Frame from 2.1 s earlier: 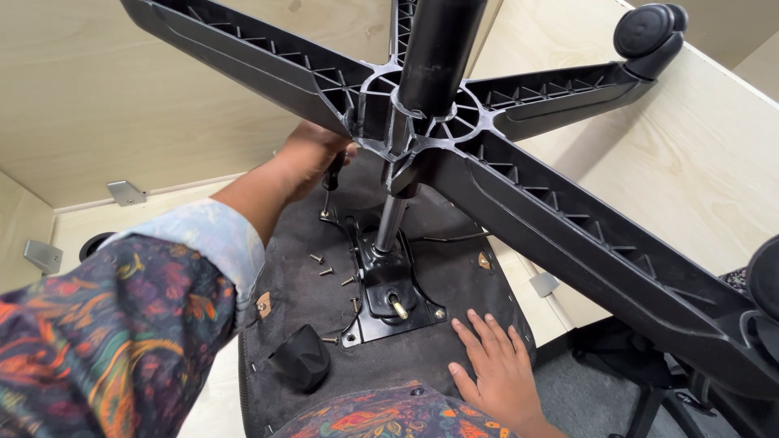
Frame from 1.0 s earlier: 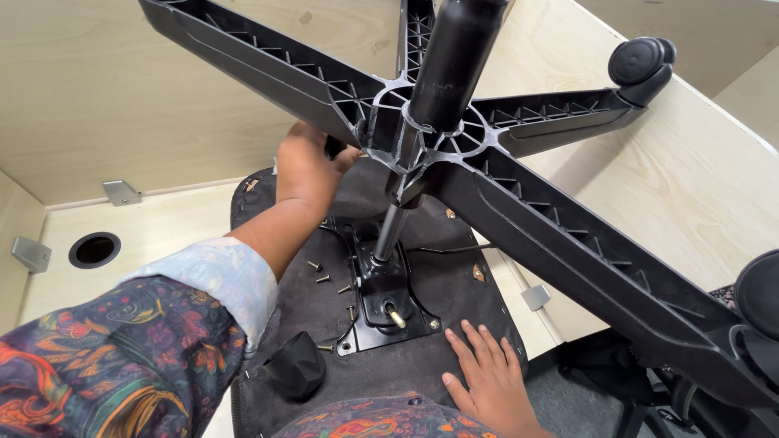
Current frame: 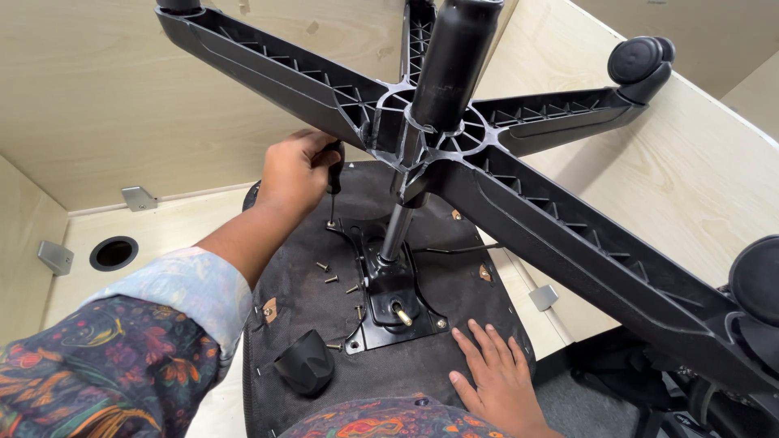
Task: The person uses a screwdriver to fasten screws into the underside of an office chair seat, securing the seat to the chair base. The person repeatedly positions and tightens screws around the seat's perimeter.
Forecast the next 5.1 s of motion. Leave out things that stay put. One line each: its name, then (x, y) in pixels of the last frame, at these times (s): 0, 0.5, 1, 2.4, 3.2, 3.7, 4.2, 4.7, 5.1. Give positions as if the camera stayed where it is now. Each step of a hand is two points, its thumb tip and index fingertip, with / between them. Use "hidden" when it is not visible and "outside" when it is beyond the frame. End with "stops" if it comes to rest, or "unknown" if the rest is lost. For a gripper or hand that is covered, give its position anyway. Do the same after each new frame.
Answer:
left hand: (333, 153)/(336, 134) (332, 156)/(338, 142) (329, 159)/(330, 147) (336, 155)/(337, 142) (323, 148)/(327, 133) (318, 148)/(321, 136) (329, 154)/(313, 136) (335, 151)/(320, 141) (324, 145)/(325, 128)

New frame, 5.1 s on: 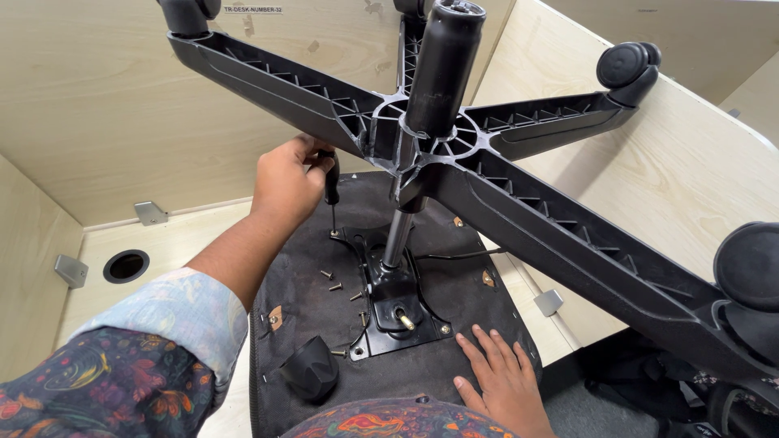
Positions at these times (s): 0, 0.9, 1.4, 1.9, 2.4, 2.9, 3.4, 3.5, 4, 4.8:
black-handled screwdriver: (331, 190) (333, 194) (319, 192) (279, 182) (227, 215) (276, 266) (362, 278) (368, 275) (392, 272) (405, 277)
silver screw: (335, 287) (335, 287) (335, 287) (335, 287) (335, 287) (335, 287) hidden hidden hidden (275, 244)
left hand: (326, 159)/(327, 143) (339, 164)/(331, 156) (334, 176)/(322, 158) (280, 153)/(255, 137) (215, 181)/(184, 171) (267, 230)/(252, 209) (370, 261)/(364, 234) (371, 260)/(366, 234) (344, 295)/(353, 274) (273, 241)/(272, 231)
right hand: (458, 380)/(462, 336) (458, 381)/(462, 336) (457, 380)/(462, 337) (460, 380)/(464, 335) (463, 376)/(465, 332) (433, 342)/(432, 325) (374, 307)/(383, 253) (375, 305)/(385, 252) (390, 288)/(406, 255) (392, 293)/(408, 245)

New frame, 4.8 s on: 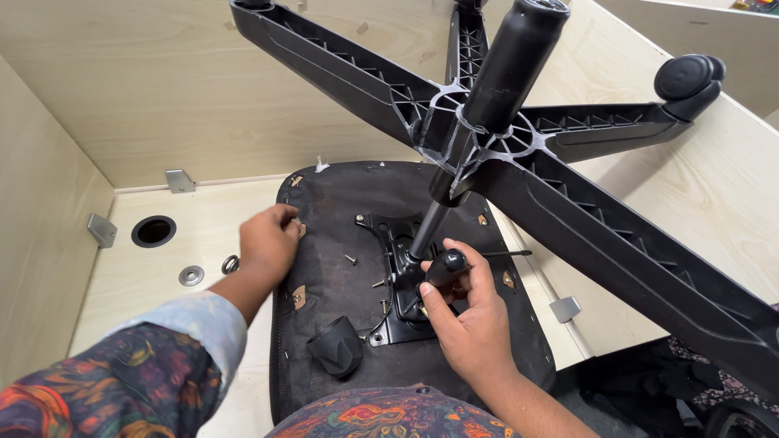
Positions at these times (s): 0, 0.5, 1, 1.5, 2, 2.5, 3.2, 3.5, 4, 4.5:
black-handled screwdriver: (439, 275) (437, 274) (437, 277) (428, 268) (406, 228) (391, 276) (383, 250) (370, 237) (374, 239) (339, 209)
silver screw: (301, 226) (299, 229) (300, 229) (296, 228) (332, 236) hidden hidden hidden hidden (297, 239)
left hand: (298, 223)/(297, 212) (300, 231)/(299, 224) (299, 231)/(301, 225) (301, 236)/(297, 217) (329, 280)/(328, 227) (293, 248)/(307, 237) (305, 235)/(305, 230) (302, 237)/(313, 225) (297, 230)/(313, 222) (309, 277)/(286, 213)
right hand: (425, 290)/(446, 243) (423, 290)/(443, 245) (424, 292)/(443, 247) (414, 284)/(446, 227) (396, 238)/(419, 189) (379, 290)/(402, 239) (375, 263)/(397, 213) (362, 249)/(383, 202) (364, 252)/(386, 205) (333, 217)/(346, 172)

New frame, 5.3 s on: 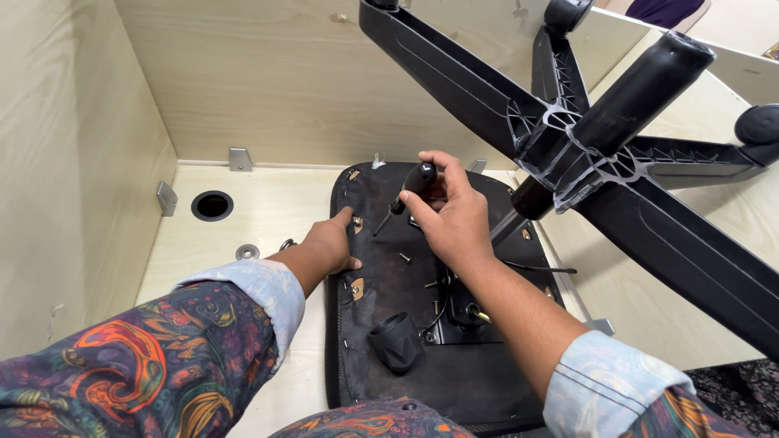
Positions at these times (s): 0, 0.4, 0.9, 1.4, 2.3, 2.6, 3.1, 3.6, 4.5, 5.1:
black-handled screwdriver: (410, 190) (392, 180) (387, 180) (388, 177) (385, 173) (381, 171) stops
right hand: (406, 195)/(422, 156) (386, 185)/(401, 147) (382, 185)/(397, 150) (383, 183)/(399, 147) (382, 178)/(398, 142) (378, 171)/(390, 133) (383, 150)/(385, 127) (386, 149)/(386, 132) (388, 146)/(376, 122) (380, 154)/(376, 130)

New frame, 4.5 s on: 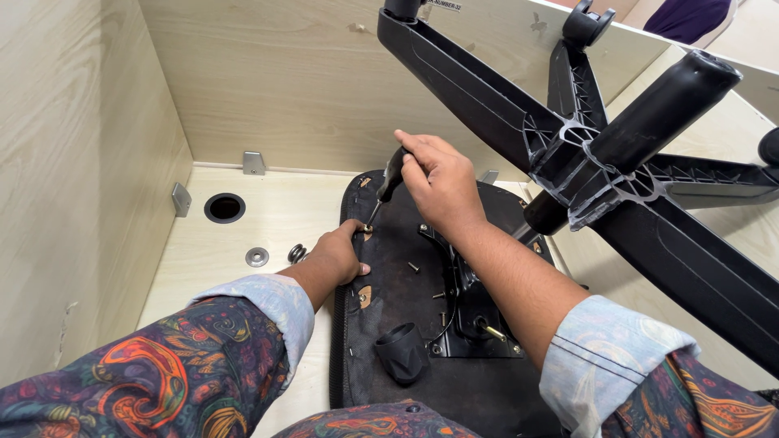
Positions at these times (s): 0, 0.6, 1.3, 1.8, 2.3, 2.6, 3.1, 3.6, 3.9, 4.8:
right hand: (406, 156)/(395, 132) (398, 164)/(394, 140) (392, 164)/(391, 144) (399, 165)/(394, 144) (401, 163)/(397, 140) (395, 172)/(395, 152) (393, 170)/(392, 149) (396, 165)/(393, 147) (396, 168)/(393, 147) (401, 163)/(395, 144)

